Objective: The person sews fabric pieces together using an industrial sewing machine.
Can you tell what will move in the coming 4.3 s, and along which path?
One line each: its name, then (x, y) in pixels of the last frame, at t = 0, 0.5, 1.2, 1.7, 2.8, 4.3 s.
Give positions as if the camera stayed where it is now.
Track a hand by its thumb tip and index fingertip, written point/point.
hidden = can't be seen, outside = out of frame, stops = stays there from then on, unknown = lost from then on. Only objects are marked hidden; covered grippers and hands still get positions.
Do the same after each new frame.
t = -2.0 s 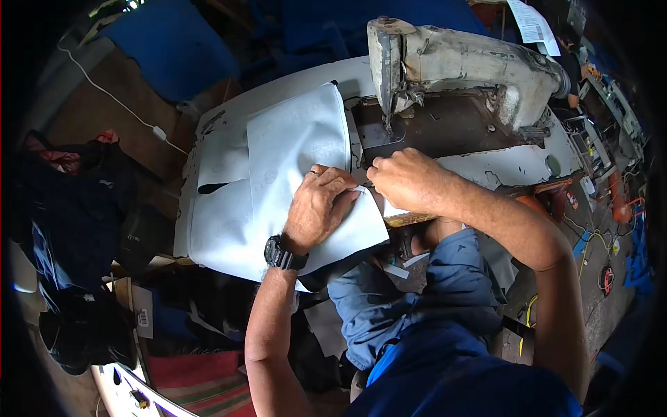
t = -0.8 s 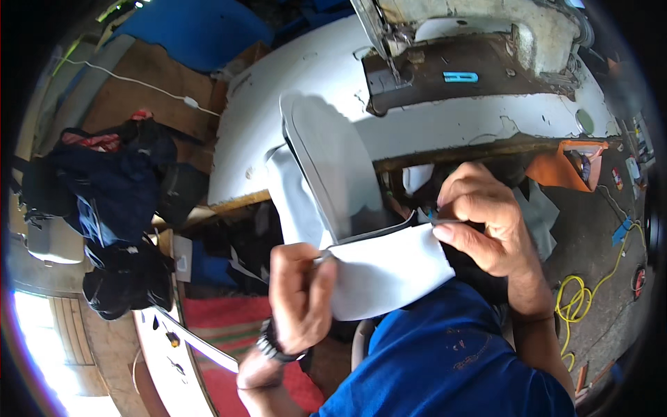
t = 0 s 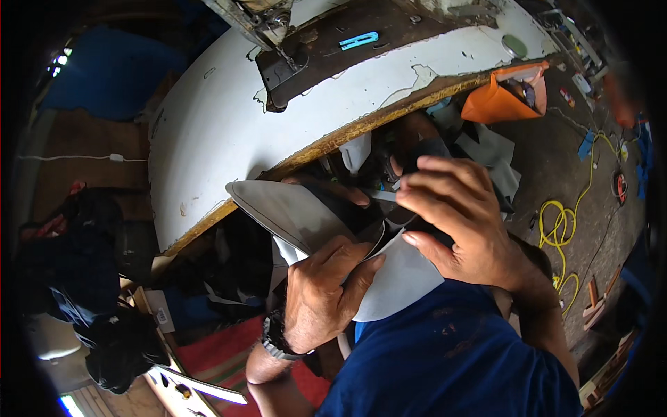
white and black sewn fabric piece: (339, 235) (333, 235) (317, 236) (314, 240) (294, 244) (325, 246)
left hand: (375, 263)/(365, 251) (377, 266)/(367, 247) (373, 259)/(367, 248) (383, 262)/(374, 248) (343, 237)/(354, 222) (407, 243)/(407, 219)
right hand: (412, 231)/(402, 194) (392, 254)/(396, 240) (399, 252)/(396, 228) (399, 244)/(400, 232) (389, 237)/(385, 230) (410, 230)/(407, 224)

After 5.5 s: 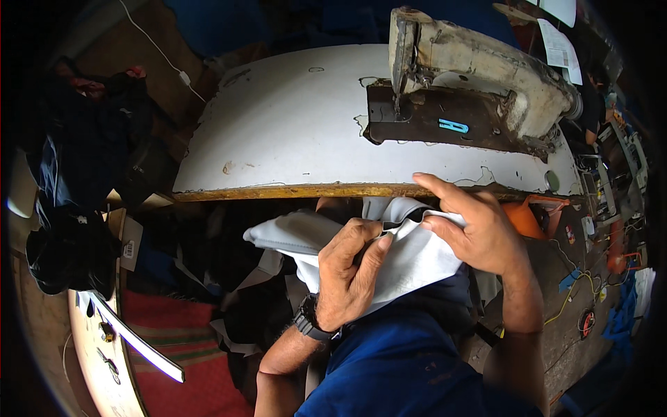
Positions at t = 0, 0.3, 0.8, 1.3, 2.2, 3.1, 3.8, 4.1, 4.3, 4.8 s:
white and black sewn fabric piece: (380, 250) (357, 250) (339, 252) (234, 257) (326, 140) (315, 138) (322, 140) (328, 128) (330, 127) (335, 124)
left hand: (389, 239)/(383, 236) (356, 222)/(351, 216) (327, 221)/(328, 213) (132, 187)/(132, 183) (399, 118)/(401, 111) (385, 128)/(380, 125) (392, 120)/(381, 115) (392, 107)/(383, 101) (387, 99)/(379, 92) (343, 79)/(345, 71)
right hand: (427, 212)/(424, 181) (402, 215)/(412, 205) (364, 195)/(383, 194) (226, 239)/(211, 214) (379, 182)/(388, 160) (383, 170)/(392, 151) (383, 170)/(391, 152) (387, 156)/(395, 140) (389, 155)/(393, 137) (392, 148)/(398, 139)

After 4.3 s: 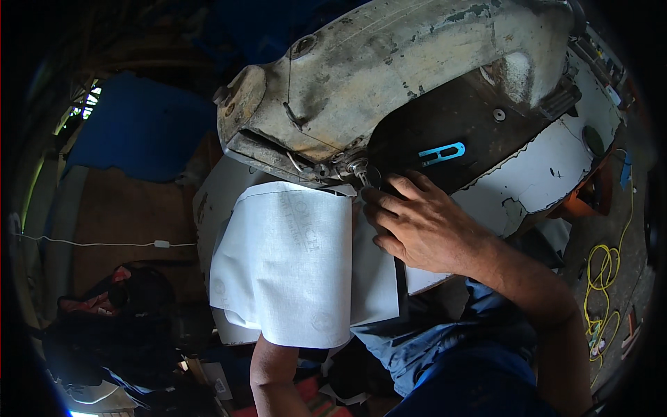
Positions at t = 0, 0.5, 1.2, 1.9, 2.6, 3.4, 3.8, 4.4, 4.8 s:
white and black sewn fabric piece: (297, 263) (297, 261) (279, 266) (282, 264) (283, 266) (284, 259) (284, 262) stops
left hand: (334, 185)/(324, 171) (266, 216)/(266, 187) (357, 221)/(363, 205) (366, 203)/(366, 196) (368, 210)/(368, 203) (367, 208)/(369, 197) (370, 211)/(370, 200) stops
right hand: (381, 238)/(375, 209) (380, 227)/(383, 205) (385, 221)/(380, 201) (385, 207)/(393, 202) outside (580, 44)/(573, 36) (547, 120)/(544, 91) (543, 122)/(540, 101) (540, 121)/(539, 106)

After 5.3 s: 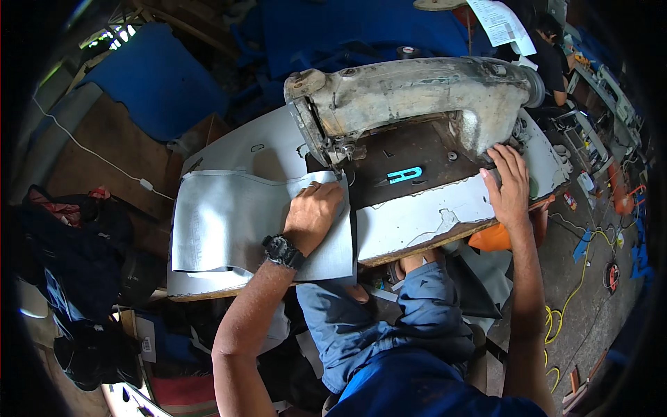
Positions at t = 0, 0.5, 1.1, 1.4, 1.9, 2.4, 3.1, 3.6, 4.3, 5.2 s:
white and black sewn fabric piece: (258, 224) (266, 223) (257, 215) (262, 214) (261, 212) (262, 211) (259, 204) (264, 205) (264, 208) (265, 202)
left hand: (334, 201)/(339, 192) (323, 267)/(332, 238) (333, 215)/(316, 198) (317, 235)/(340, 214) (313, 237)/(344, 213) (309, 232)/(344, 208) (309, 212)/(336, 197) (326, 236)/(337, 224) (325, 251)/(342, 234) (332, 252)/(345, 235)
right hand: (486, 171)/(493, 150) (390, 253)/(389, 237) (299, 293)/(300, 238) (312, 282)/(304, 255) (314, 296)/(298, 260) (312, 296)/(297, 256) (316, 294)/(309, 254) (327, 295)/(324, 253) (332, 307)/(327, 272) (347, 288)/(351, 254)

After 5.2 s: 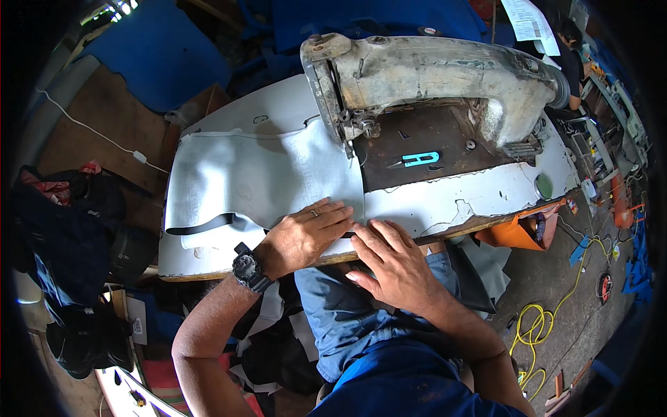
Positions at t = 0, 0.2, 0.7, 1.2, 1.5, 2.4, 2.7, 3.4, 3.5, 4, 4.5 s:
white and black sewn fabric piece: (266, 179) (266, 175) (264, 163) (259, 162) (257, 160) (252, 153) (252, 151) (247, 150) (248, 149) (246, 152) (240, 159)
left hand: (336, 237)/(352, 220) (336, 229)/(352, 211) (333, 200)/(350, 184) (334, 192)/(349, 178) (336, 190)/(348, 177) (329, 165)/(342, 154) (329, 161)/(344, 152) (334, 158)/(340, 146) (335, 159)/(339, 146) (316, 162)/(329, 146) (316, 170)/(326, 152)
right hand: (350, 277)/(356, 240) (350, 267)/(358, 230) (348, 233)/(358, 198) (370, 264)/(374, 232) (511, 175)/(522, 151) (511, 174)/(522, 147) (509, 176)/(516, 158) (542, 53)/(542, 67) (541, 56)/(538, 69) (549, 58)/(546, 68) (553, 61)/(547, 64)

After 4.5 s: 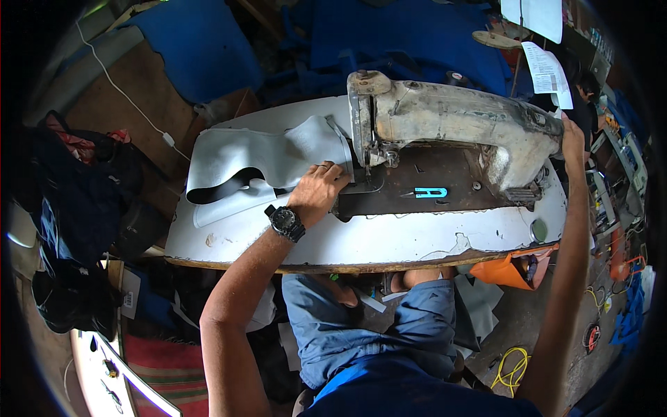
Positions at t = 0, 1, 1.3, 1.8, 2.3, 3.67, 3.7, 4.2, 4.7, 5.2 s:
white and black sewn fabric piece: (269, 162) (271, 190) (276, 189) (268, 194) (269, 194) (240, 225) (239, 225) (246, 228) (261, 232) (262, 230)
blue thread snips: (428, 193) (428, 193) (428, 193) (372, 217) hidden (315, 279) (314, 279) (323, 289) (356, 287) (361, 272)
left hand: (336, 187)/(348, 173) (311, 246)/(326, 239) (314, 257)/(322, 244) (327, 248)/(326, 242) (320, 256)/(320, 251) (275, 289)/(276, 278) (277, 289)/(277, 279) (287, 287)/(290, 282) (316, 274)/(320, 271) (326, 287)/(325, 259)
right hand: (566, 115)/(560, 118) (570, 135)/(570, 136) (468, 188)/(468, 178) (380, 223)/(376, 211) (346, 242)/(356, 235) (294, 290)/(294, 282) (295, 290)/(296, 283) (303, 292)/(303, 282) (330, 285)/(332, 274) (342, 275)/(338, 279)

